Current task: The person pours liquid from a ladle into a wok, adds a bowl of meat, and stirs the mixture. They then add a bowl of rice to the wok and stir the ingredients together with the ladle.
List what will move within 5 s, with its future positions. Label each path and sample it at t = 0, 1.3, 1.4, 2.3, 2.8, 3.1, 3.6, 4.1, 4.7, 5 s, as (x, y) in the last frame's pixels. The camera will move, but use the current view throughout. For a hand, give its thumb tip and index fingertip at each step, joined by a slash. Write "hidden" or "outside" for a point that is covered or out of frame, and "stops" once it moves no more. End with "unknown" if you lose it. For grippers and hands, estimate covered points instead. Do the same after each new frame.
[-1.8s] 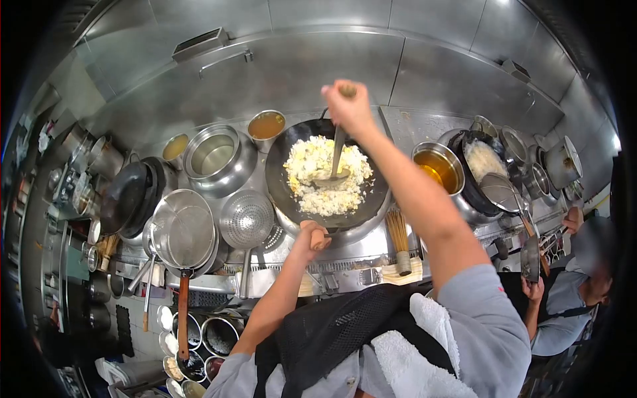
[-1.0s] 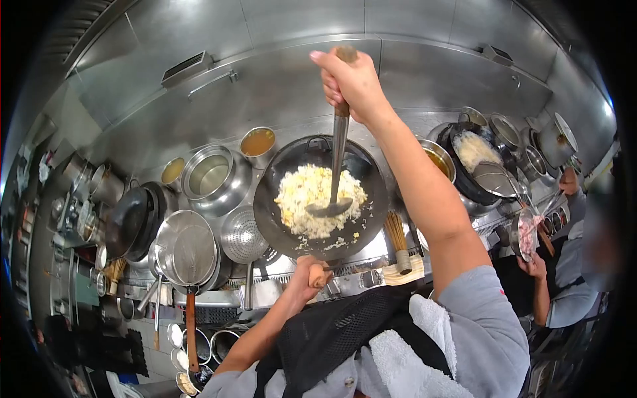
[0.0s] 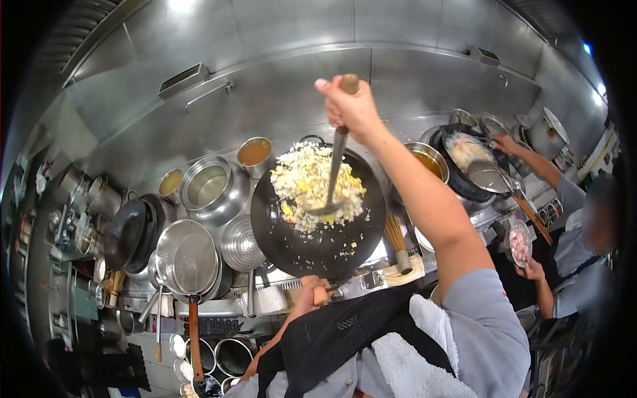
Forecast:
black wok with wooden handle: (318, 211) (310, 181) (311, 183) (320, 198) (322, 205) (319, 213) (313, 203) (301, 187) stops
metal ladle with wooden grip: (337, 154) (343, 146) (332, 158) (337, 141) (341, 148) (344, 145) (342, 150) (313, 145) (300, 156) (309, 154)
left hand: (321, 275)/(320, 274) (316, 233)/(318, 234) (317, 234)/(319, 235) (321, 256)/(324, 257) (317, 260)/(319, 260) (314, 277)/(316, 278) (314, 265)/(316, 265) (314, 235)/(314, 236) stops
right hand: (317, 82)/(337, 96) (312, 100)/(330, 110) (317, 116)/(332, 125) (311, 55)/(327, 84) (334, 43)/(332, 83) (351, 46)/(347, 79) (361, 57)/(353, 90) (331, 64)/(322, 94) (282, 104)/(290, 128) (291, 99)/(299, 127)

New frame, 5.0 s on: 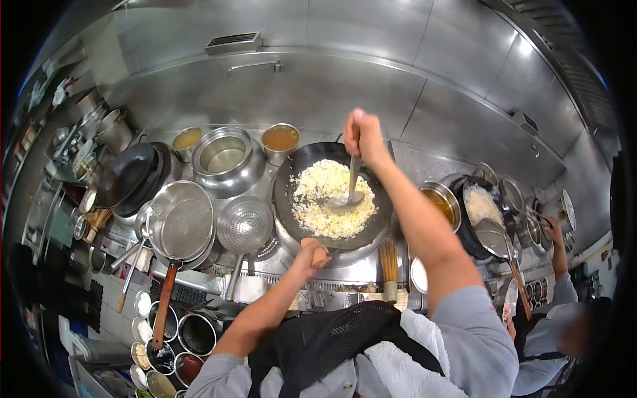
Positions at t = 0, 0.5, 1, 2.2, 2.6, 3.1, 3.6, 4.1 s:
black wok with wooden handle: (332, 196) (333, 195) (334, 194) (354, 226) (348, 223) (351, 196) (351, 186) (351, 186)
metal ladle with wooden grip: (354, 167) (357, 180) (376, 164) (407, 181) (400, 178) (383, 159) (353, 150) (360, 163)
left hand: (320, 237)/(322, 239) (320, 239)/(322, 242) (319, 238)/(320, 241) (321, 273)/(320, 275) (313, 280)/(313, 279) (317, 247)/(320, 253) (289, 261)/(298, 262) (285, 271)/(288, 268)
right hand: (356, 106)/(352, 137) (390, 114)/(375, 139) (427, 105)/(407, 125) (402, 51)/(413, 82) (415, 93)/(426, 119) (388, 98)/(398, 117) (348, 110)/(358, 127) (341, 123)/(352, 135)

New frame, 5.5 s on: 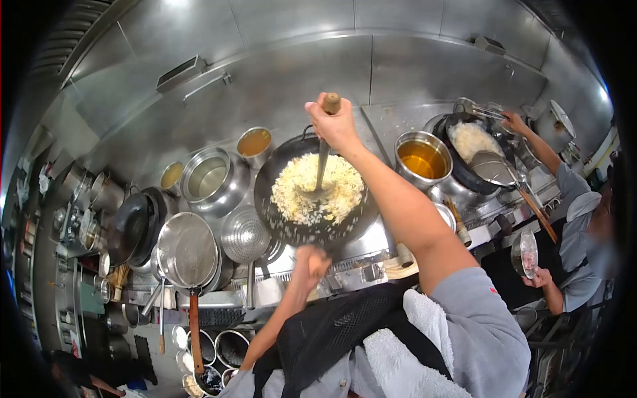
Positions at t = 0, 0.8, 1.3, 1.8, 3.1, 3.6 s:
black wok with wooden handle: (317, 191) (303, 174) (305, 173) (305, 172) (317, 196) (311, 191)
metal ladle with wooden grip: (323, 154) (291, 132) (303, 149) (309, 122) (329, 143) (316, 169)
left hand: (315, 250)/(316, 251) (313, 225)/(313, 224) (314, 227)/(311, 225) (313, 226)/(311, 226) (315, 251)/(317, 251) (314, 235)/(315, 237)
right hand: (304, 102)/(320, 112) (274, 81)/(297, 92) (285, 109)/(296, 117) (302, 74)/(320, 86) (291, 49)/(316, 72) (291, 99)/(307, 110)

